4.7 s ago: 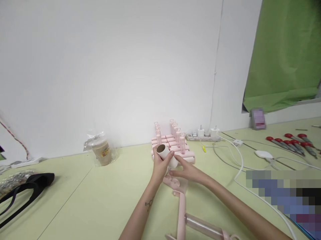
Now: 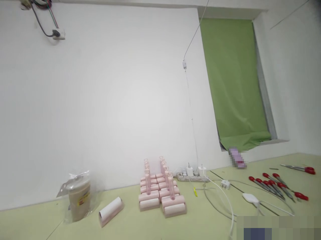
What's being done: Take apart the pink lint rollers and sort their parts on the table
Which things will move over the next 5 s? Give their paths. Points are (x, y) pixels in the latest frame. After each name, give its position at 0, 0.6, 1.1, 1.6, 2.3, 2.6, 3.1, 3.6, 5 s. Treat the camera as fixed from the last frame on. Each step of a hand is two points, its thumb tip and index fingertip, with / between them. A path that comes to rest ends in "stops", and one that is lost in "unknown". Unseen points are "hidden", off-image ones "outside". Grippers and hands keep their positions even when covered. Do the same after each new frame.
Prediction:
pink roller frame: outside outside outside outside outside outside (205, 209) (207, 215) (190, 212)
translucent roller handle: hidden hidden hidden hidden outside outside (217, 220) (217, 221) hidden
pink hanging loop cap: hidden hidden hidden outside outside (208, 235) (214, 224) (219, 216) (219, 216)
clear-handled screwdriver: hidden hidden hidden outside (210, 223) outside outside outside (192, 239)
white lint roll: (175, 209) (175, 209) (175, 209) (175, 209) (175, 209) (175, 209) (175, 209) (176, 207) (152, 229)
translucent pink roller cover: (175, 214) (175, 214) (175, 214) (175, 214) (175, 214) (175, 214) (175, 214) (176, 211) outside
pink roller frame: (173, 201) (173, 201) (173, 201) (173, 201) (173, 201) (173, 201) (173, 201) (175, 199) (155, 236)
translucent roller handle: (171, 188) (171, 188) (171, 188) (171, 188) (171, 188) (171, 188) (171, 188) (172, 185) (172, 223)

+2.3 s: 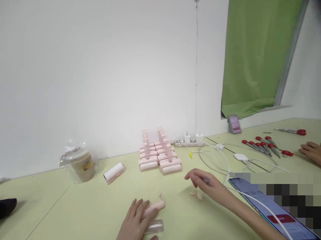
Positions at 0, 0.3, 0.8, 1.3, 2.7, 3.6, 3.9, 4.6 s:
pink roller frame: (153, 209) (163, 199) (198, 168) (200, 173) (193, 176) stops
translucent roller handle: (154, 227) (162, 218) (209, 176) (210, 177) hidden (209, 186) stops
pink hanging loop cap: (198, 195) (201, 188) (206, 179) (210, 173) stops
clear-handled screwdriver: (206, 180) (198, 198) (198, 194) (198, 190) (190, 196) (192, 212) (189, 222) (167, 221)
white lint roll: (172, 169) (172, 169) (172, 169) (172, 168) (151, 189) (153, 219) (154, 232) (151, 227)
translucent pink roller cover: (172, 172) (172, 172) (172, 172) (173, 171) (139, 200) (150, 193) stops
pink roller frame: (171, 163) (171, 163) (171, 163) (172, 162) (154, 194) (162, 227) (164, 234) (162, 226)
translucent roller handle: (169, 152) (169, 152) (169, 152) (169, 152) (172, 184) (181, 234) (181, 239) hidden
left hand: (153, 232)/(158, 210) (160, 223)/(165, 202) (205, 181)/(198, 168) (170, 171)/(165, 160) (138, 190)/(134, 178) (163, 222)/(161, 207) (162, 225)/(162, 211) (162, 217)/(156, 209)
right hand: (191, 176)/(186, 180) (205, 193)/(198, 196) (213, 176)/(205, 171) (205, 188)/(189, 179) (170, 191)/(166, 187) (176, 204)/(176, 216) (174, 216)/(174, 227) (172, 230)/(162, 228)

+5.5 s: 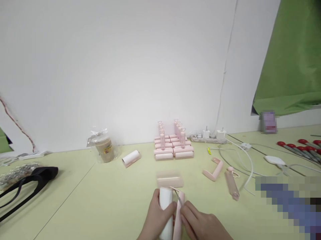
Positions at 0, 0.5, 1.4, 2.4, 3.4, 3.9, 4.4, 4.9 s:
clear-handled screwdriver: (181, 202) (200, 216) (203, 218) (177, 192) (198, 147) (174, 150) (171, 173) (168, 200)
white lint roll: (166, 210) (156, 204) (158, 205) (150, 197) (172, 162) (166, 157) (164, 156) (154, 152)
pink roller frame: (179, 215) (182, 218) (187, 219) stops
round pink end cap: (166, 189) (158, 182) (162, 184) hidden (171, 202) (171, 202) (171, 202) (170, 205)
left hand: (174, 202)/(167, 196) (159, 184)/(161, 188) (165, 185)/(167, 189) (153, 177)/(155, 183) (177, 163)/(173, 158) (172, 158)/(167, 151) (166, 150)/(161, 145) (154, 145)/(151, 141)
right hand: (184, 217)/(181, 219) (189, 207)/(189, 215) (189, 208)/(185, 218) (178, 189)/(174, 194) (187, 137)/(188, 149) (168, 161)/(171, 149) (164, 170)/(163, 168) (174, 211)/(175, 206)

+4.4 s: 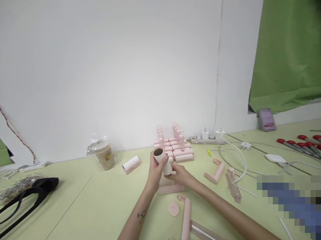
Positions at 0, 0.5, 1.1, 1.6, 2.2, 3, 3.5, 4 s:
clear-handled screwdriver: (172, 177) (170, 206) (198, 159) (200, 185) (202, 220) (210, 198) (206, 195) (227, 193)
white lint roll: (163, 161) (152, 158) (173, 177) (146, 172) (136, 167) (133, 169) stops
translucent pink roller cover: (172, 187) (172, 187) (172, 187) (148, 178) (136, 172) (134, 175) stops
pink roller frame: (187, 219) (187, 219) (187, 219) (187, 219) (187, 219) hidden hidden (126, 192)
translucent roller handle: (205, 231) (205, 231) (205, 231) (205, 231) (193, 221) (178, 218) (194, 197) (209, 177)
left hand: (165, 155)/(160, 149) (153, 150)/(150, 146) (180, 180)/(179, 168) (150, 176)/(149, 166) (140, 172)/(137, 158) unknown
right hand: (165, 175)/(164, 173) (177, 218)/(178, 212) (194, 166)/(203, 170) unknown

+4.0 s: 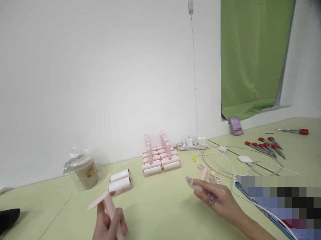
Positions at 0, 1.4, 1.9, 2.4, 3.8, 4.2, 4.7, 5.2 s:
clear-handled screwdriver: (211, 198) hidden hidden (193, 204) (179, 153) (174, 145) (177, 181) hidden
pink roller frame: (111, 212) (149, 229) (149, 229) hidden (199, 181) stops
translucent roller handle: (195, 183) hidden hidden (195, 218) (194, 185) (193, 190) stops
white lint roll: (172, 165) (172, 165) (172, 165) (172, 165) (172, 165) (172, 161) (170, 200) (150, 237)
translucent pink roller cover: (172, 169) (172, 169) (172, 169) (172, 169) (172, 169) (172, 165) (172, 207) (163, 197)
pink roller frame: (171, 160) (171, 160) (171, 160) (171, 160) (171, 160) (170, 156) (166, 192) (160, 235)
translucent roller handle: (169, 150) (169, 150) (169, 150) (169, 150) (169, 150) (174, 145) (175, 180) outside

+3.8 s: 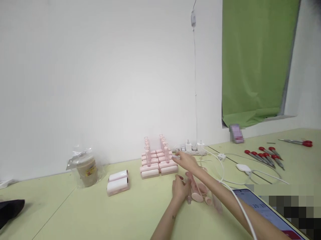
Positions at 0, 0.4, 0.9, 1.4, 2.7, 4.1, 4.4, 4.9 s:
clear-handled screwdriver: (177, 157) (172, 149) (172, 184) hidden outside (176, 174) (162, 164) (160, 174)
white lint roll: (170, 169) (169, 165) (164, 203) (143, 236) outside (145, 199) (143, 182) (139, 183)
translucent pink roller cover: (170, 173) (169, 169) (166, 210) (158, 200) stops
pink roller frame: (168, 164) (167, 160) (160, 195) (151, 235) outside (165, 239) stops
translucent roller handle: (167, 155) (171, 149) (170, 182) outside hidden outside stops
round pink end cap: hidden hidden hidden hidden (152, 220) (154, 179) (156, 186) (156, 186)
left hand: (189, 180)/(184, 179) (167, 187)/(159, 179) (163, 215)/(155, 191) (141, 206)/(151, 208) (162, 239)/(157, 228) (149, 176)/(153, 189) (150, 173)/(147, 174) (141, 169)/(140, 170)
right hand: (175, 158)/(178, 158) (168, 152)/(170, 151) (166, 181)/(170, 185) outside/(167, 236) outside (163, 168)/(168, 176) (158, 161)/(160, 167) (159, 177)/(160, 175)

